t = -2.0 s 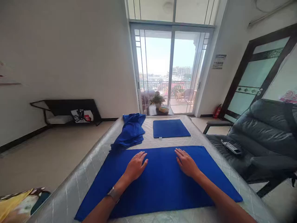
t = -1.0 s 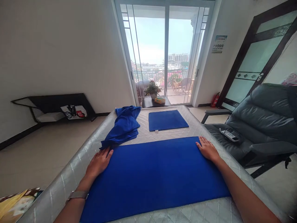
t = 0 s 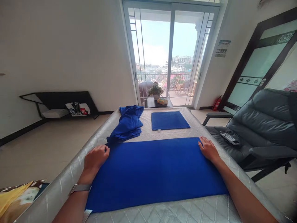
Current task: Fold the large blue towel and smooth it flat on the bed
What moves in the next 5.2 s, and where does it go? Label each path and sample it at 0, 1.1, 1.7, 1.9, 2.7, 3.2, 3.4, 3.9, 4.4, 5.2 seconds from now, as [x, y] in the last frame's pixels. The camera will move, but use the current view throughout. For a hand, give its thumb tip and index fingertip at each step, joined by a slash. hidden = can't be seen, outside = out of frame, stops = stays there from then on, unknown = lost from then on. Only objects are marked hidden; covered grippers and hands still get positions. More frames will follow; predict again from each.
left hand: [108, 147]/[107, 150] [131, 150]/[128, 142] [117, 148]/[114, 144] [118, 148]/[115, 144] [117, 149]/[114, 143] [126, 149]/[125, 146] [153, 151]/[152, 146] [149, 148]/[148, 142] [117, 146]/[117, 142] [113, 146]/[112, 143]
right hand: [199, 143]/[199, 138] [186, 146]/[187, 139] [199, 143]/[201, 138] [199, 143]/[201, 138] [199, 143]/[200, 138] [184, 146]/[183, 140] [167, 149]/[166, 142] [166, 147]/[167, 140] [196, 144]/[198, 138] [198, 143]/[199, 138]

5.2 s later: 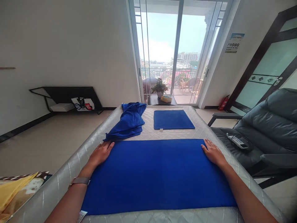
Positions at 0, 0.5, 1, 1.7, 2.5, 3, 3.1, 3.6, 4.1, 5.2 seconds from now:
left hand: [112, 144]/[112, 141] [113, 146]/[110, 141] [113, 147]/[109, 141] [141, 151]/[140, 144] [120, 145]/[118, 140] [116, 146]/[114, 141] [116, 146]/[114, 141] [114, 146]/[111, 141] [144, 149]/[144, 142] [118, 149]/[116, 142]
right hand: [202, 145]/[203, 140] [202, 145]/[204, 140] [203, 146]/[205, 140] [176, 149]/[175, 141] [196, 147]/[197, 140] unknown

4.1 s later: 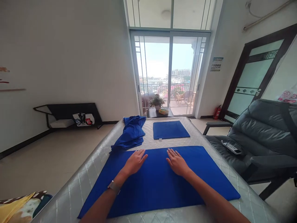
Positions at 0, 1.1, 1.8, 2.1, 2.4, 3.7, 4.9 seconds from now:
left hand: [146, 156]/[146, 151] [122, 159]/[120, 153] [116, 158]/[111, 154] [149, 160]/[148, 153] [163, 167]/[161, 156] [112, 172]/[110, 162] [162, 183]/[161, 165]
right hand: [167, 158]/[166, 151] [197, 152]/[200, 147] [198, 151]/[200, 145] [171, 158]/[171, 150] [160, 165]/[161, 155] [200, 159]/[203, 152] [161, 174]/[162, 162]

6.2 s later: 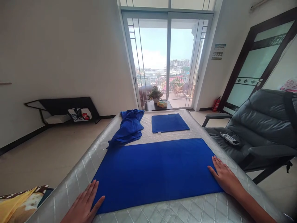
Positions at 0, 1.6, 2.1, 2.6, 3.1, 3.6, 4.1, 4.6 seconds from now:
right hand: [209, 168]/[212, 159] [216, 183]/[222, 169] [218, 183]/[216, 171] [160, 173]/[162, 160] [168, 173]/[169, 159] [210, 171]/[212, 159] [165, 161]/[168, 151] [162, 162]/[164, 152]

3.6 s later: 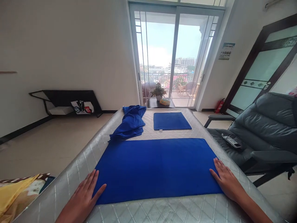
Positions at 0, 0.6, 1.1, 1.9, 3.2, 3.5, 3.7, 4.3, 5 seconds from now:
left hand: [101, 192]/[102, 175] [157, 162]/[154, 149] [161, 163]/[158, 150] [107, 172]/[104, 159] [126, 148]/[122, 141] [119, 147]/[114, 142] stops
right hand: [210, 171]/[213, 160] [166, 158]/[169, 148] [163, 159]/[165, 149] [206, 161]/[210, 152] [194, 145]/[197, 139] [198, 145]/[201, 140] [198, 145]/[201, 140] [199, 144]/[203, 139] [200, 144]/[203, 139]

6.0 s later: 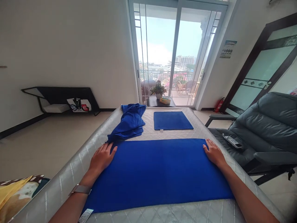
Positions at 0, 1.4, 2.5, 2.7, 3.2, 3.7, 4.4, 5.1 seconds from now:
left hand: [116, 147]/[113, 143] [139, 146]/[138, 140] [152, 152]/[149, 145] [165, 157]/[161, 147] [123, 166]/[122, 154] [108, 172]/[108, 159] stops
right hand: [204, 145]/[206, 139] [188, 145]/[190, 138] [171, 151]/[171, 142] [161, 155]/[162, 146] [202, 157]/[204, 148] [209, 157]/[211, 149] [222, 155]/[216, 151] [251, 155]/[250, 154]

